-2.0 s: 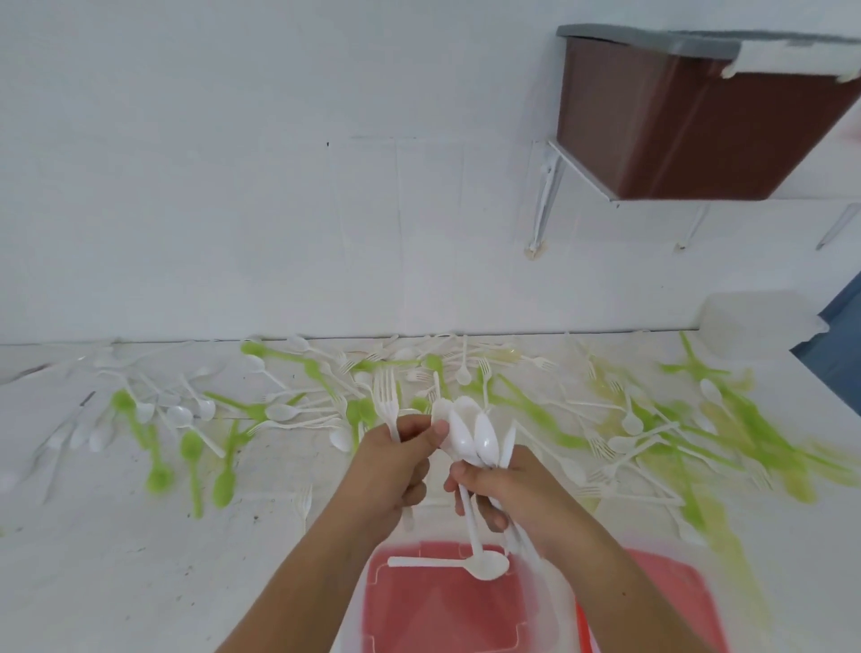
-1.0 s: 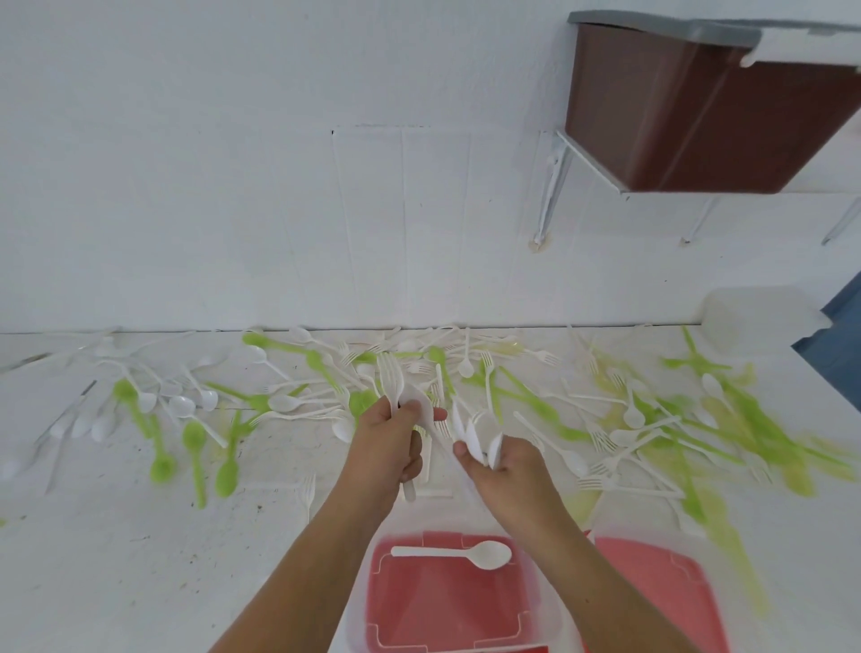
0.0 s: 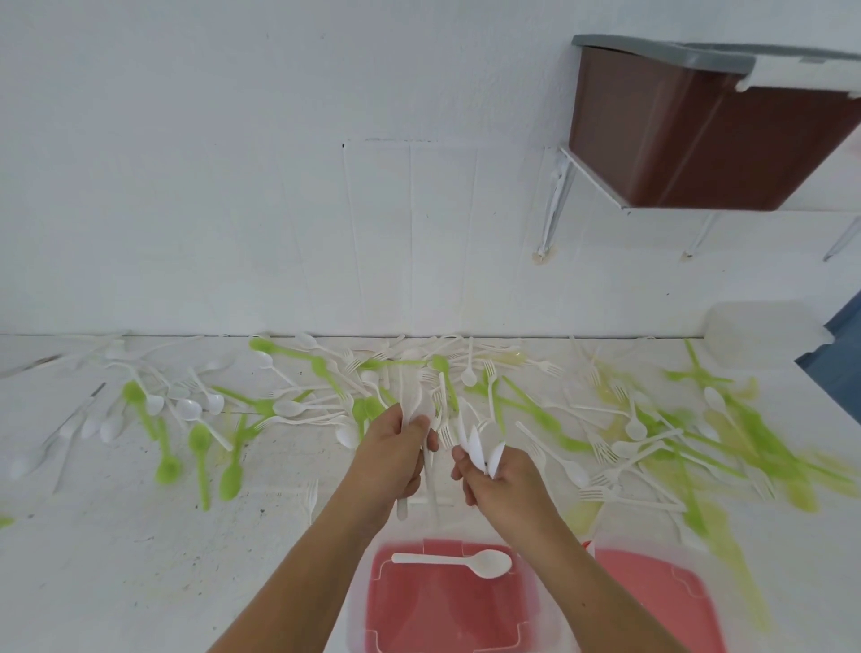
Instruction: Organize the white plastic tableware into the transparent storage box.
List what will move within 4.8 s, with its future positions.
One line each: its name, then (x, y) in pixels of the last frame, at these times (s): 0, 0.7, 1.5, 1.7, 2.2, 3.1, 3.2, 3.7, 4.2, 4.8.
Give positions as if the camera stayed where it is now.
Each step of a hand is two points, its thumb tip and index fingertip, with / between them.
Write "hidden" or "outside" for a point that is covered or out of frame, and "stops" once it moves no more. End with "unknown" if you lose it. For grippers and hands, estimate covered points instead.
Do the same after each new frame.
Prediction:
bunch of white plastic spoons: (482, 466) (490, 481) (477, 468) (469, 473) (467, 475) (467, 473) (467, 472) (460, 467) (464, 479) (477, 486)
bunch of white plastic forks: (408, 424) (402, 429) (395, 431) (400, 434) (412, 434) (429, 439) (429, 438) (408, 442) (404, 449) (416, 442)
left hand: (418, 419)/(426, 438) (429, 426)/(418, 450) (431, 426)/(421, 438) (432, 426)/(431, 434) (433, 439)/(442, 445) (453, 427)/(454, 454) (460, 431)/(456, 454) (452, 442)/(434, 478) (452, 434)/(465, 425) (464, 456)/(458, 429)
right hand: (456, 446)/(456, 480) (450, 474)/(436, 467) (451, 453)/(452, 468) (447, 454)/(442, 474) (445, 461)/(449, 507) (464, 483)/(455, 478) (467, 483)/(459, 478) (452, 444)/(449, 445) (452, 457)/(454, 480) (458, 464)/(459, 492)

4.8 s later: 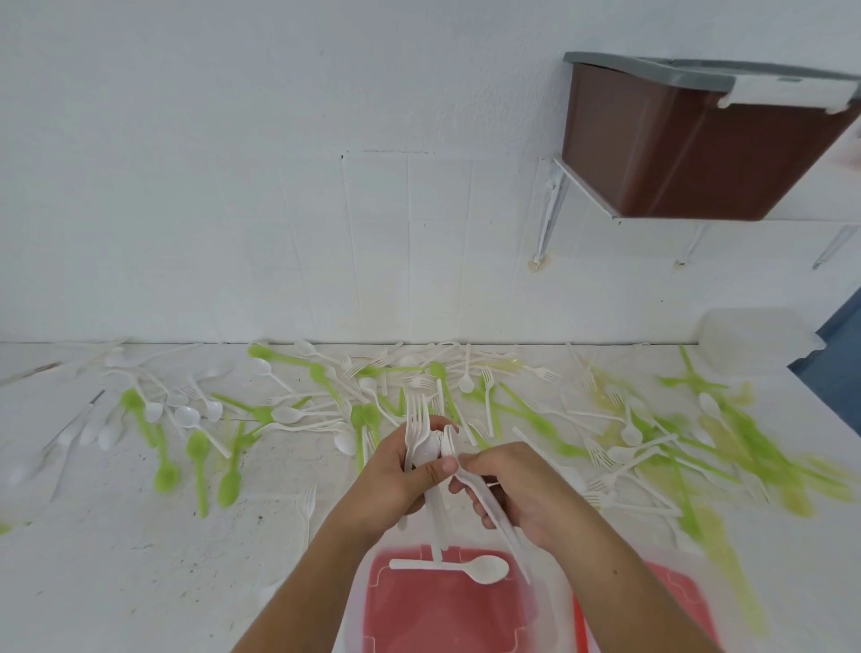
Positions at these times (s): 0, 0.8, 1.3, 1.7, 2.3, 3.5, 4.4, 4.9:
bunch of white plastic spoons: (474, 490) (472, 498) (470, 474) (449, 483) (446, 481) (451, 495) (448, 506) (449, 511)
bunch of white plastic forks: (413, 447) (424, 444) (399, 444) (401, 451) (396, 443) (390, 442) (409, 447) (407, 461)
left hand: (460, 461)/(454, 435) (454, 449)/(456, 436) (424, 419)/(433, 427) (426, 439)/(437, 448) (439, 439)/(441, 454) (416, 430)/(430, 438) (436, 451)/(449, 427) (439, 464)/(447, 463)
right hand: (455, 468)/(455, 496) (452, 475)/(450, 502) (459, 443)/(454, 480) (447, 462)/(448, 498) (424, 514)/(435, 503) (461, 465)/(445, 479) (448, 458)/(429, 444) (447, 460)/(435, 450)

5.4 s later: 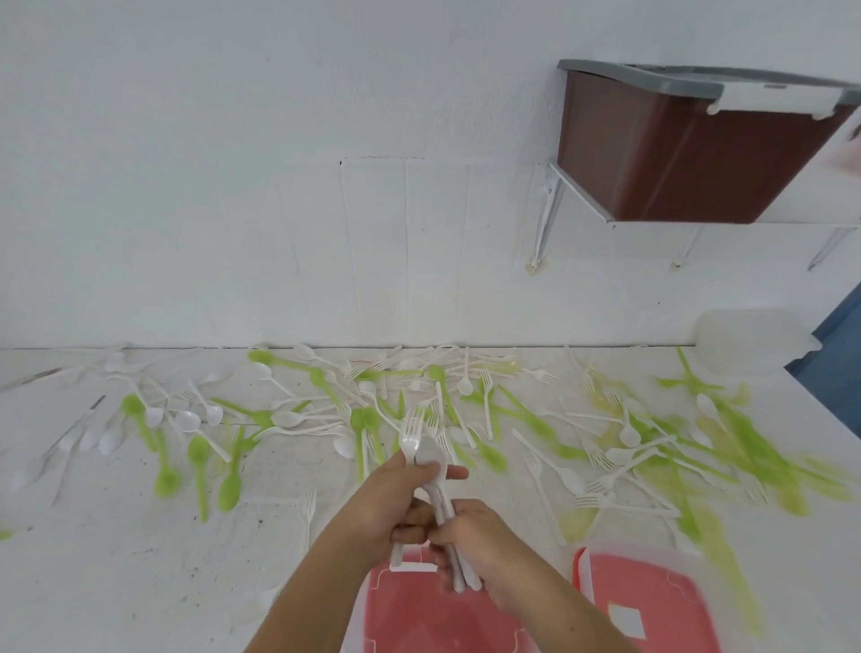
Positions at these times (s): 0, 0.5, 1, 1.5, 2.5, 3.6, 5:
bunch of white plastic spoons: (447, 514) (447, 507) (463, 510) (468, 513) (465, 514) (456, 502) (439, 517)
bunch of white plastic forks: (408, 464) (393, 474) (389, 463) (385, 463) (391, 452) (407, 451) (417, 458)
left hand: (436, 466)/(453, 474) (433, 468)/(447, 468) (432, 454)/(427, 474) (425, 459)/(416, 472) (408, 463)/(417, 463) (428, 451)/(421, 467) (433, 451)/(436, 481)
right hand: (431, 538)/(428, 540) (422, 532)/(451, 551) (440, 489)/(427, 511) (438, 496)/(425, 511) (445, 502)/(440, 519) (456, 472)/(471, 511) (452, 488)/(456, 504)

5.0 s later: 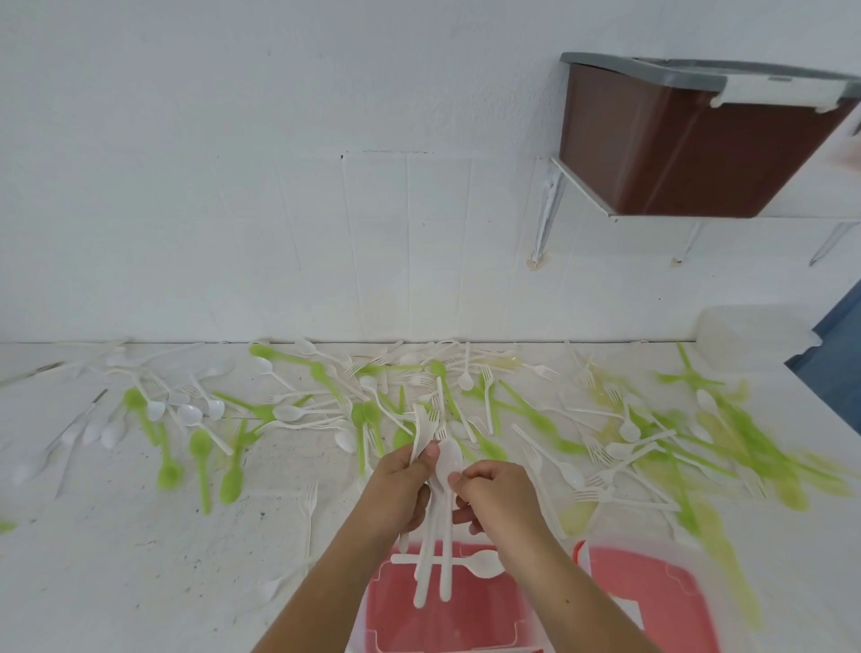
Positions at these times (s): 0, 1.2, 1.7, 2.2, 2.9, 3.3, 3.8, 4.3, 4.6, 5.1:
bunch of white plastic spoons: (440, 509) (445, 506) (457, 549) (464, 554) (465, 557) (462, 551) (467, 548) (467, 548) (467, 548) hidden
bunch of white plastic forks: (418, 451) (420, 514) (437, 548) (451, 553) (448, 552) (443, 550) (465, 582) (468, 586) (468, 586) hidden
left hand: (434, 444)/(436, 474) (441, 521)/(423, 541) (441, 567)/(440, 555) (419, 550)/(421, 557) (400, 545)/(414, 549) (438, 559)/(417, 565) (445, 581)/(453, 579) (485, 534)/(464, 535) (527, 438)/(532, 435) (567, 419)/(571, 408)
right hand: (453, 481)/(457, 497) (465, 502)/(462, 500) (498, 536)/(492, 529) (517, 561)/(513, 532) (506, 549)/(506, 538) (509, 539)/(490, 525) (533, 539)/(509, 502) (583, 479)/(569, 470) (662, 461)/(636, 433) (676, 461)/(663, 458)

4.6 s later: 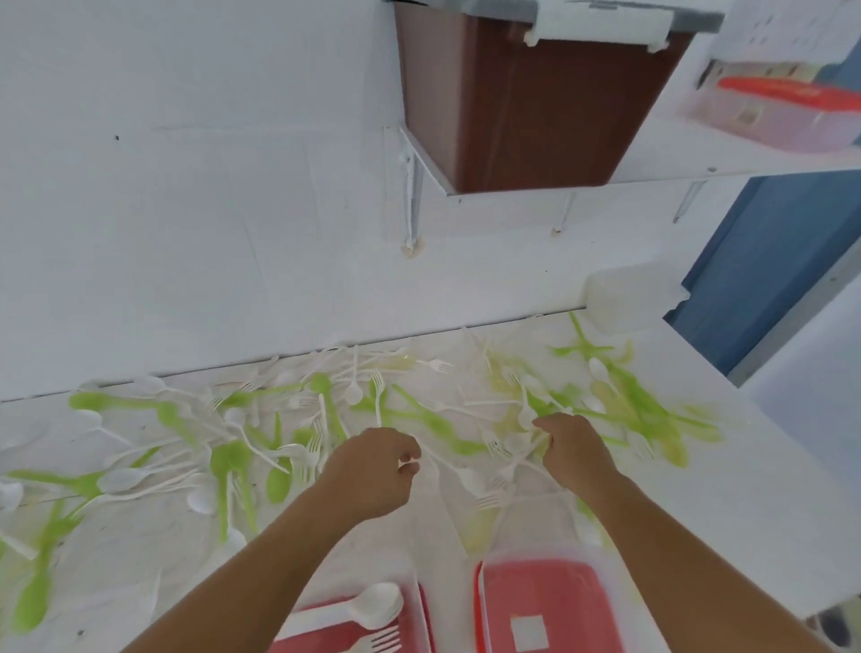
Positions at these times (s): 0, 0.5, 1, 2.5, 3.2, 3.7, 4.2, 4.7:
second bunch of white plastic spoons: hidden hidden hidden (568, 363) (543, 406) (550, 422) (547, 429) (569, 399)
small bunch of white plastic forks: hidden hidden hidden hidden (447, 403) (478, 414) (479, 428) (481, 430)
left hand: (412, 458)/(419, 451) (467, 415)/(471, 401) (453, 405)/(459, 401) (477, 394)/(480, 402) (455, 397)/(453, 403) (474, 410)/(481, 413) (471, 415)/(479, 415) (467, 421)/(474, 424)
right hand: (558, 447)/(533, 419) (574, 439)/(562, 439) (546, 453)/(541, 458) (557, 362)/(560, 363) (560, 412)/(561, 410) (551, 434)/(556, 427) (554, 440)/(556, 437) (568, 419)/(574, 415)

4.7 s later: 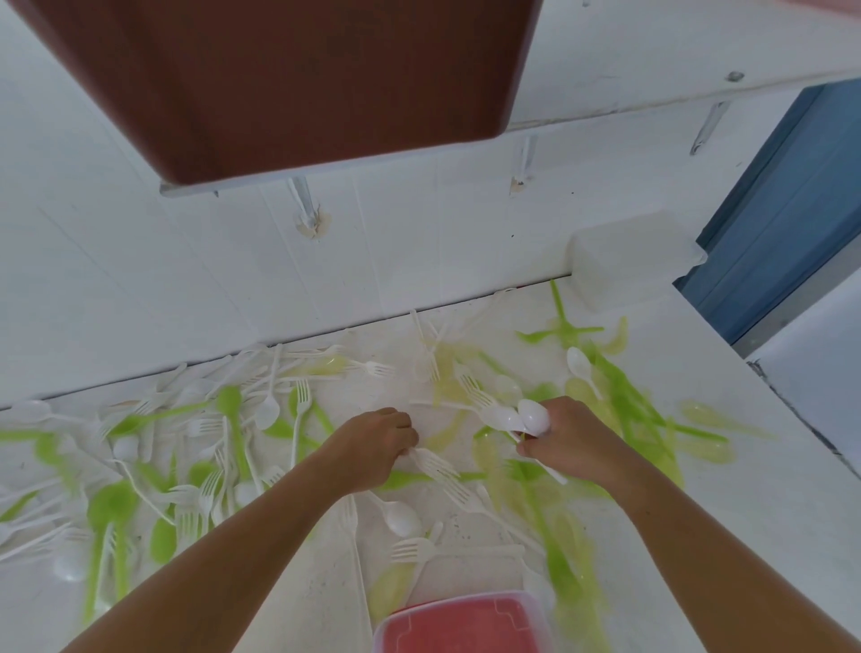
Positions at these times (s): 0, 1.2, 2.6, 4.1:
second bunch of white plastic spoons: (525, 421) (466, 403) (458, 407) (456, 408)
small bunch of white plastic forks: (418, 456) (419, 411) stops
left hand: (400, 446)/(409, 448) (417, 406)/(431, 412) (413, 412)/(432, 412) (422, 408)/(438, 408)
right hand: (522, 448)/(530, 442) (445, 411)/(448, 422) (423, 426)/(432, 428) (419, 401)/(420, 425)

